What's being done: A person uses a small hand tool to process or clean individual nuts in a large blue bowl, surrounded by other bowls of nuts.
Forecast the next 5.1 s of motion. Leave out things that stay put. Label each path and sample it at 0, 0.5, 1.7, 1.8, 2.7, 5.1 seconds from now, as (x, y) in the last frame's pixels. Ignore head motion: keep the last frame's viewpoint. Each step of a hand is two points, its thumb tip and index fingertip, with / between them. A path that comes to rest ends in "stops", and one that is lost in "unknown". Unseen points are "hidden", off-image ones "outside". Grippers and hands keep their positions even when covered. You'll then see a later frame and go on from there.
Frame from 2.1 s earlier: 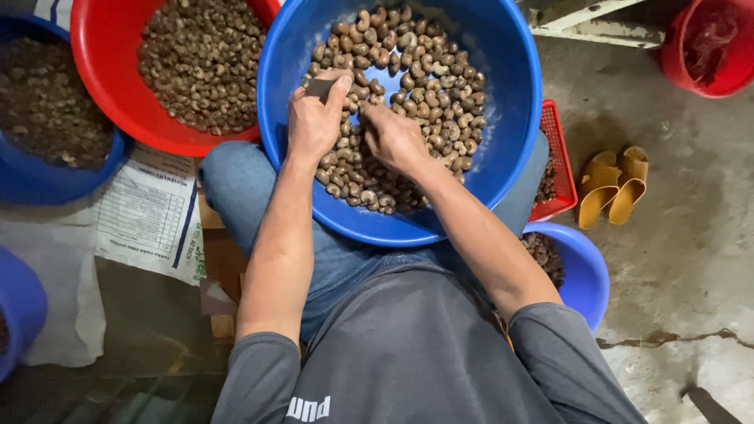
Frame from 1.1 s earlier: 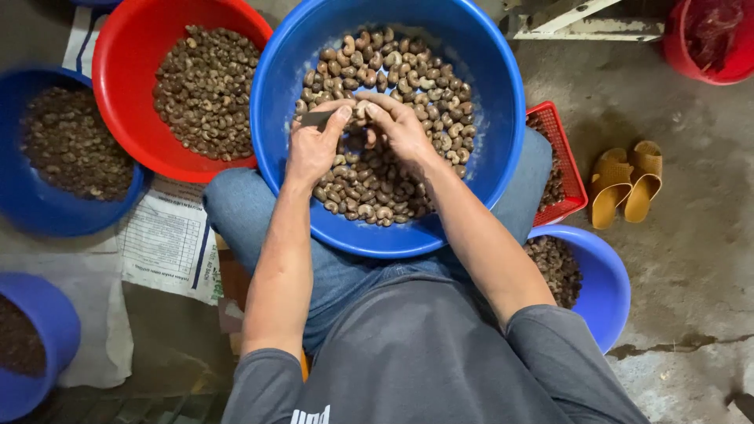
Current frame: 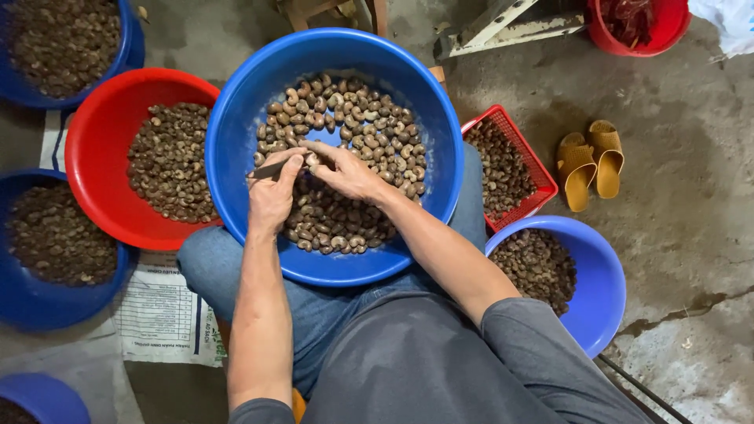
right hand: (314, 163)/(299, 140) (309, 168)/(297, 143) (312, 157)/(302, 144) (312, 157)/(300, 145) (484, 138)/(486, 120) (734, 26)/(739, 38)

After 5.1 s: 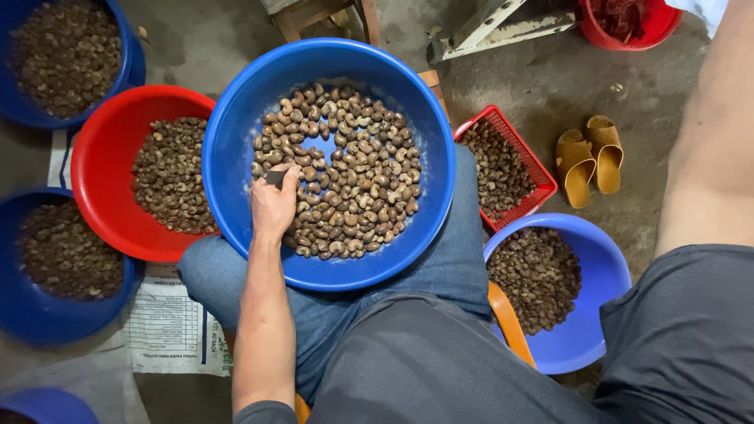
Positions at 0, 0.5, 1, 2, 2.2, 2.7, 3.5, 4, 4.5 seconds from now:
left hand: (293, 172)/(296, 167) (293, 173)/(296, 168) (276, 160)/(281, 153) (291, 162)/(298, 156) (298, 163)/(304, 156) (298, 159)/(305, 153) (300, 161)/(306, 157) (293, 160)/(301, 155) (294, 159)/(300, 152)

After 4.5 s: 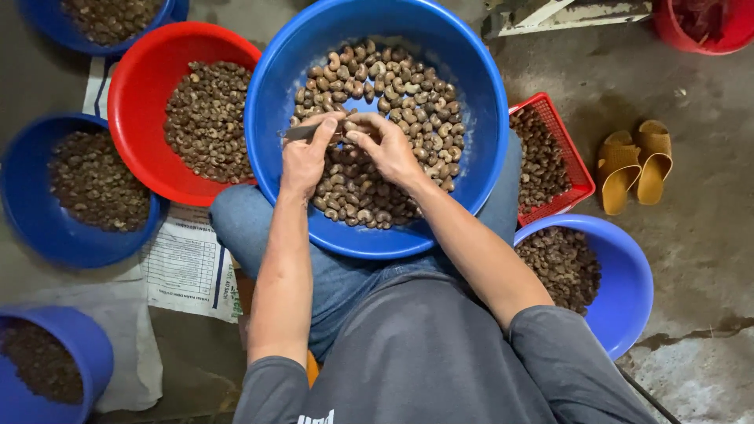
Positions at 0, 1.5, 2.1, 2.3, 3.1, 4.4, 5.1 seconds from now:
small dark metal knife: (303, 133) (306, 138) (303, 137) (299, 136) (299, 136) (288, 126) (300, 129)
left hand: (333, 119)/(339, 113) (338, 122)/(345, 116) (335, 122)/(342, 114) (328, 121)/(338, 113) (333, 120)/(340, 113) (309, 112)/(323, 108) (327, 118)/(333, 114)
right hand: (350, 133)/(348, 114) (353, 127)/(348, 109) (353, 124)/(347, 110) (353, 124)/(349, 112) (357, 126)/(345, 115) (569, 165)/(581, 150) (383, 134)/(380, 131)

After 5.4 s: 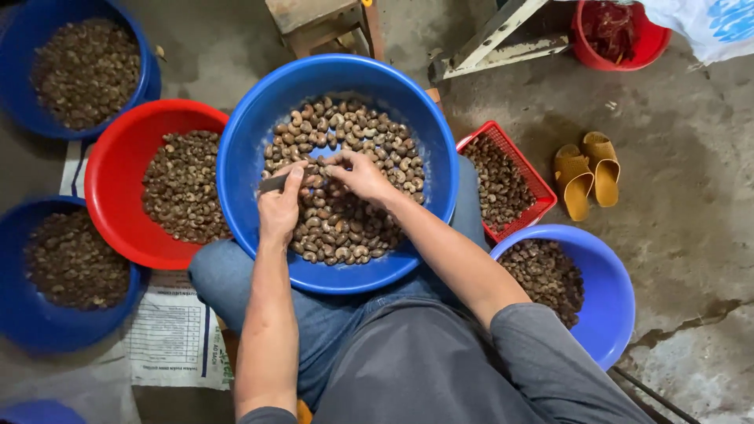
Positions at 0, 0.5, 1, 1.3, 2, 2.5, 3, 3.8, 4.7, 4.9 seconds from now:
right hand: (327, 169)/(327, 163) (320, 175)/(317, 156) (321, 171)/(316, 159) (320, 173)/(315, 157) (319, 179)/(320, 159) (319, 186)/(320, 167) (318, 182)/(321, 163) stops

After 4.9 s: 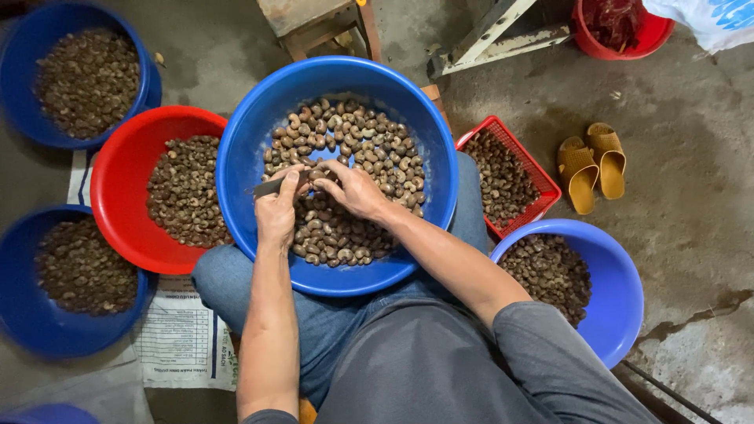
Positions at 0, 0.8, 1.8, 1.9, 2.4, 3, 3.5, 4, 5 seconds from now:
small dark metal knife: (270, 187) (274, 187) (270, 188) (266, 186) (267, 186) (287, 182) (294, 180) (283, 185) (276, 185)
right hand: (316, 182)/(314, 166) (321, 171)/(310, 158) (332, 164)/(329, 150) (365, 148)/(366, 132) (539, 236)/(542, 236) (419, 162)/(412, 146) (347, 190)/(352, 180) (323, 169)/(321, 161) (325, 164)/(321, 153)

